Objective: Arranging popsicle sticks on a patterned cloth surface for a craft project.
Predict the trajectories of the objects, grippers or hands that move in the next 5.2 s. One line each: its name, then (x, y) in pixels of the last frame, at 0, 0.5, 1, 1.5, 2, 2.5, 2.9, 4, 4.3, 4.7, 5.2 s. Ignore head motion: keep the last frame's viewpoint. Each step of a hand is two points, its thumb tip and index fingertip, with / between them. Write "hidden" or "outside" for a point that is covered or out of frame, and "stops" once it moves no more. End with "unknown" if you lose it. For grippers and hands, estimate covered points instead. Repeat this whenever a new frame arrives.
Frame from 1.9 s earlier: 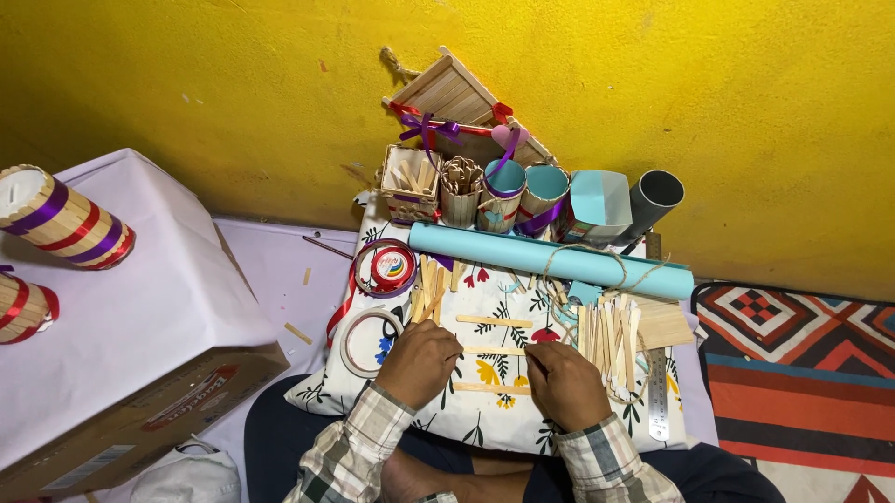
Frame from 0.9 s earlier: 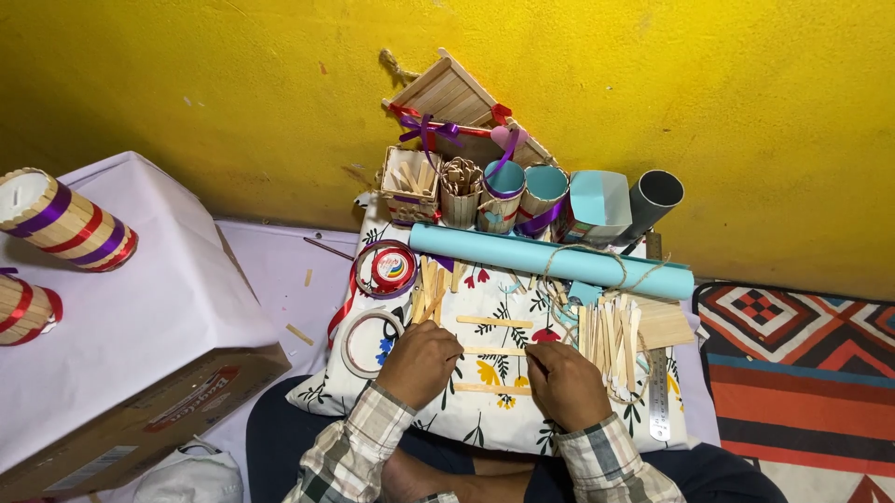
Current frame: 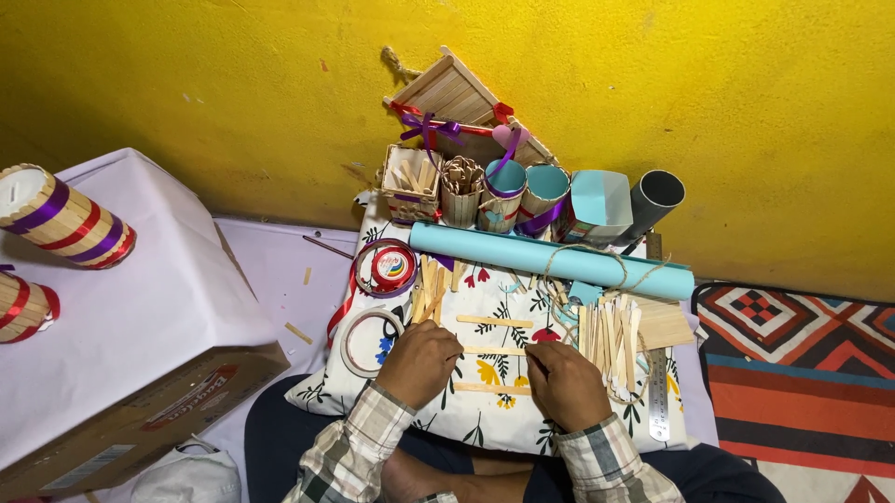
popsicle stick with white taped ends: hidden hidden hidden hidden hidden (578, 348) (491, 400) (471, 442) (463, 461) (469, 462) (479, 470)
left hand: (453, 355)/(457, 354) (452, 354)/(457, 355) (454, 353)/(455, 354) (436, 362)/(442, 353) (446, 381)/(443, 380) (465, 373)/(468, 363) (496, 375)/(501, 367) (485, 411)/(493, 409) (486, 424)/(494, 427) (491, 422)/(498, 424) (504, 436)/(505, 439)
right hand: (531, 360)/(531, 349) (531, 359)/(530, 349) (531, 361)/(532, 350) (535, 354)/(535, 349) (607, 339)/(612, 342) (596, 342)/(593, 341) (510, 394)/(505, 389) (508, 398)/(507, 408) (505, 420)/(508, 435) (511, 416)/(526, 439) (516, 429)/(510, 436)

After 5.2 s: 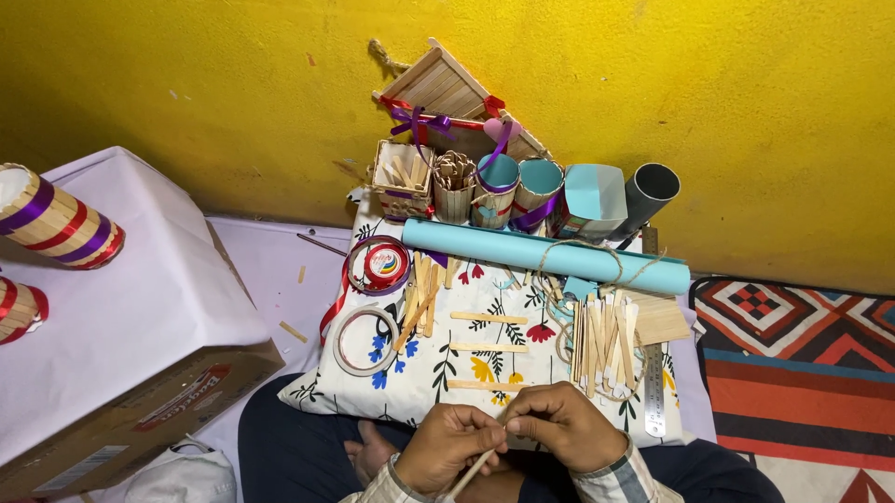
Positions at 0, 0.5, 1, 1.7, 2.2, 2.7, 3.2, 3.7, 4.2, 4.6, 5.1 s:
popsicle stick with white taped ends: (474, 468) (490, 474) (495, 474) (502, 476) (508, 479) (503, 474) (512, 474) (507, 469) (512, 457) (511, 467) (512, 456)
left hand: (499, 434)/(500, 437) (500, 437)/(506, 445) (500, 443)/(504, 452) (506, 440)/(511, 447) (515, 451)/(515, 452) (503, 439)/(513, 445) (508, 442)/(516, 450) (505, 437)/(516, 443) (511, 444)/(523, 439) (514, 446)/(520, 446) (512, 440)/(525, 437)
right hand: (510, 427)/(505, 435) (510, 436)/(508, 440) (511, 443)/(506, 442) (516, 439)/(513, 437) (514, 433)/(508, 435) (516, 433)/(510, 430) (519, 436)/(509, 429) (510, 424)/(513, 434) (517, 399)/(507, 407) (512, 419)/(505, 410) (519, 398)/(503, 384)

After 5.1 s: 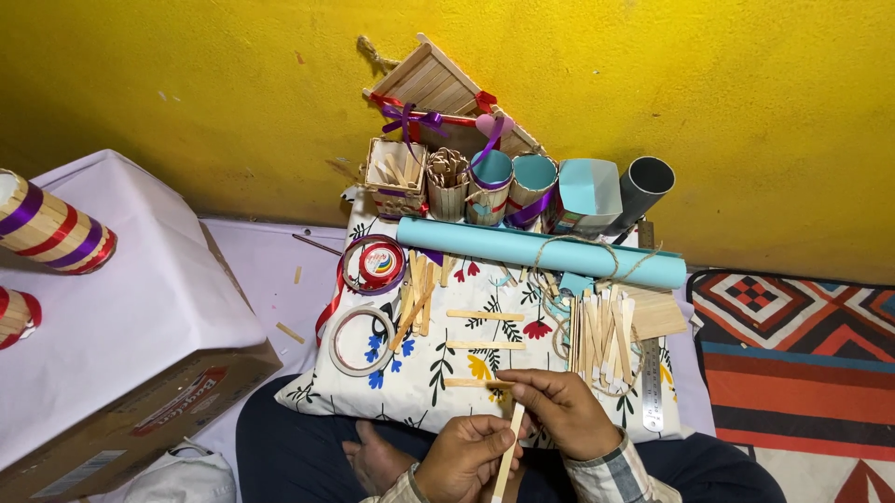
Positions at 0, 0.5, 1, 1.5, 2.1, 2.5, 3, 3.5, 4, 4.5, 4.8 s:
plain wooden popsicle stick: (485, 345) (485, 345) (487, 346) (487, 345) (517, 310) (524, 309) (486, 343) (483, 348) (479, 329) (485, 285) (490, 280)
popsicle stick with white taped ends: (509, 451) (494, 446) (487, 444) (494, 454) (452, 439) (442, 437) (456, 417) (447, 415) (458, 433) (461, 420) (459, 422)
left hand: (509, 435)/(522, 432) (497, 430)/(503, 401) (488, 421)/(487, 378) (482, 403)/(487, 405) (457, 385)/(458, 406) (433, 374)/(456, 387) (451, 391)/(450, 369) (439, 386)/(445, 370) (443, 389)/(442, 374) (444, 393)/(442, 369) (448, 394)/(445, 367)
right hand: (516, 394)/(499, 379) (512, 354)/(507, 340) (514, 353)/(512, 347) (514, 353)/(513, 345) (534, 335)/(535, 329) (545, 337)/(545, 326) (517, 354)/(512, 346) (507, 362)/(506, 357) (513, 332)/(505, 326) (510, 292)/(510, 295) (511, 289)/(511, 291)

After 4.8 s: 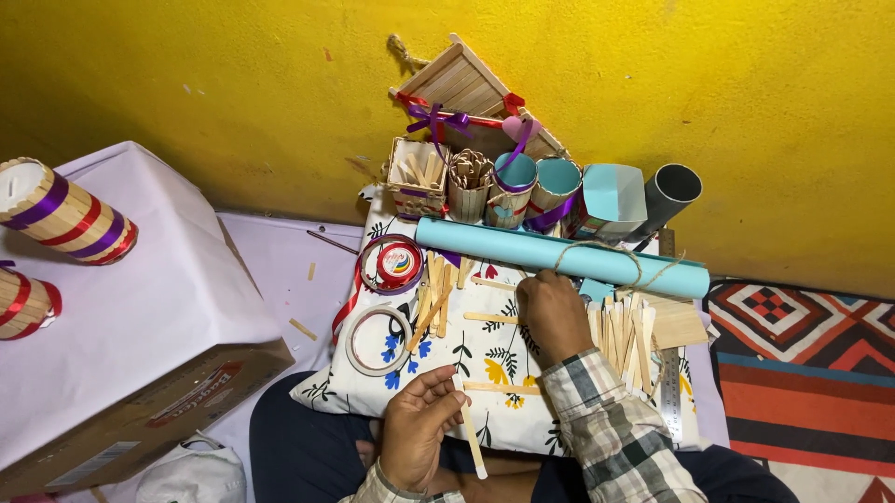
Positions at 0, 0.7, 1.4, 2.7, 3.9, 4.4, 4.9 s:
popsicle stick with white taped ends: (470, 428) (475, 418) (493, 427) (486, 423) stops
left hand: (459, 399)/(456, 372) (465, 392)/(460, 365) (481, 394)/(488, 384) (480, 392)/(497, 387) (488, 393)/(498, 389) stops
right hand: (524, 296)/(524, 297) (528, 303)/(522, 280) (493, 390)/(487, 392) (503, 386)/(494, 382) stops

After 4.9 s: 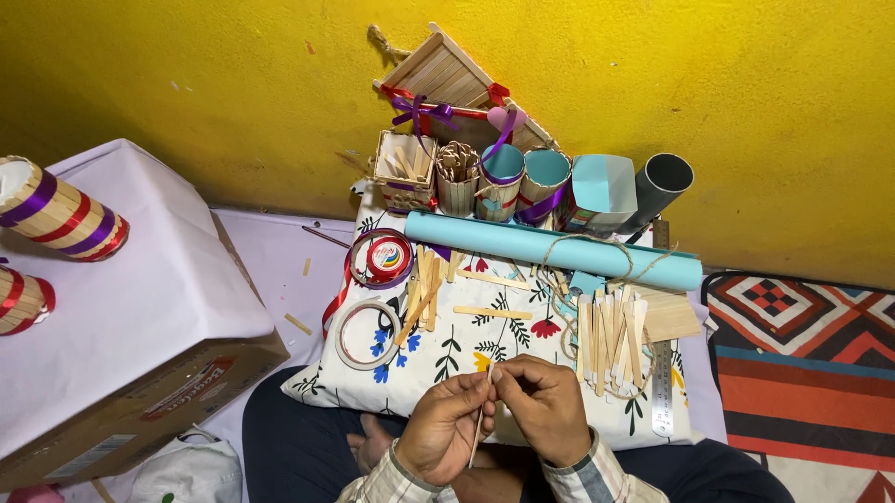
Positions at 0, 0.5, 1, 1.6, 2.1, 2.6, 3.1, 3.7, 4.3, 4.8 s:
right hand: (496, 377)/(486, 379) (496, 391)/(491, 379) (499, 392)/(497, 388) (496, 390)/(493, 380) (497, 384)/(492, 380) (498, 385)/(495, 373) (496, 389)/(495, 381) (501, 385)/(500, 381) (498, 384)/(495, 364) (499, 383)/(495, 362)

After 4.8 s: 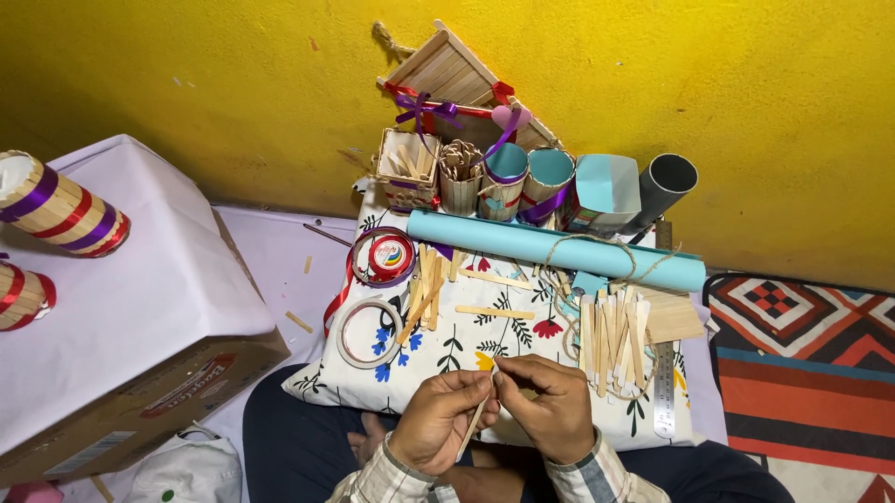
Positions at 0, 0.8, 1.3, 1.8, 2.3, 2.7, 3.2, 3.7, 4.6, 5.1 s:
popsicle stick with white taped ends: (477, 414) (478, 412) (480, 415) (481, 411) (471, 386) (485, 361) (491, 361) (498, 389) (503, 397) (501, 397)
left hand: (482, 385)/(495, 383) (483, 382)/(493, 375) (490, 387)/(496, 383) (484, 380)/(497, 375) (468, 374)/(481, 351) (479, 375)/(479, 350) (479, 358)/(470, 327) (500, 382)/(509, 355) (511, 387)/(521, 373) (508, 385)/(514, 371)
right hand: (501, 383)/(496, 361) (501, 382)/(501, 366) (504, 385)/(507, 381) (525, 372)/(523, 369) (575, 344)/(584, 355) (566, 351)/(568, 328) (505, 396)/(502, 390) (522, 367)/(520, 347) stops

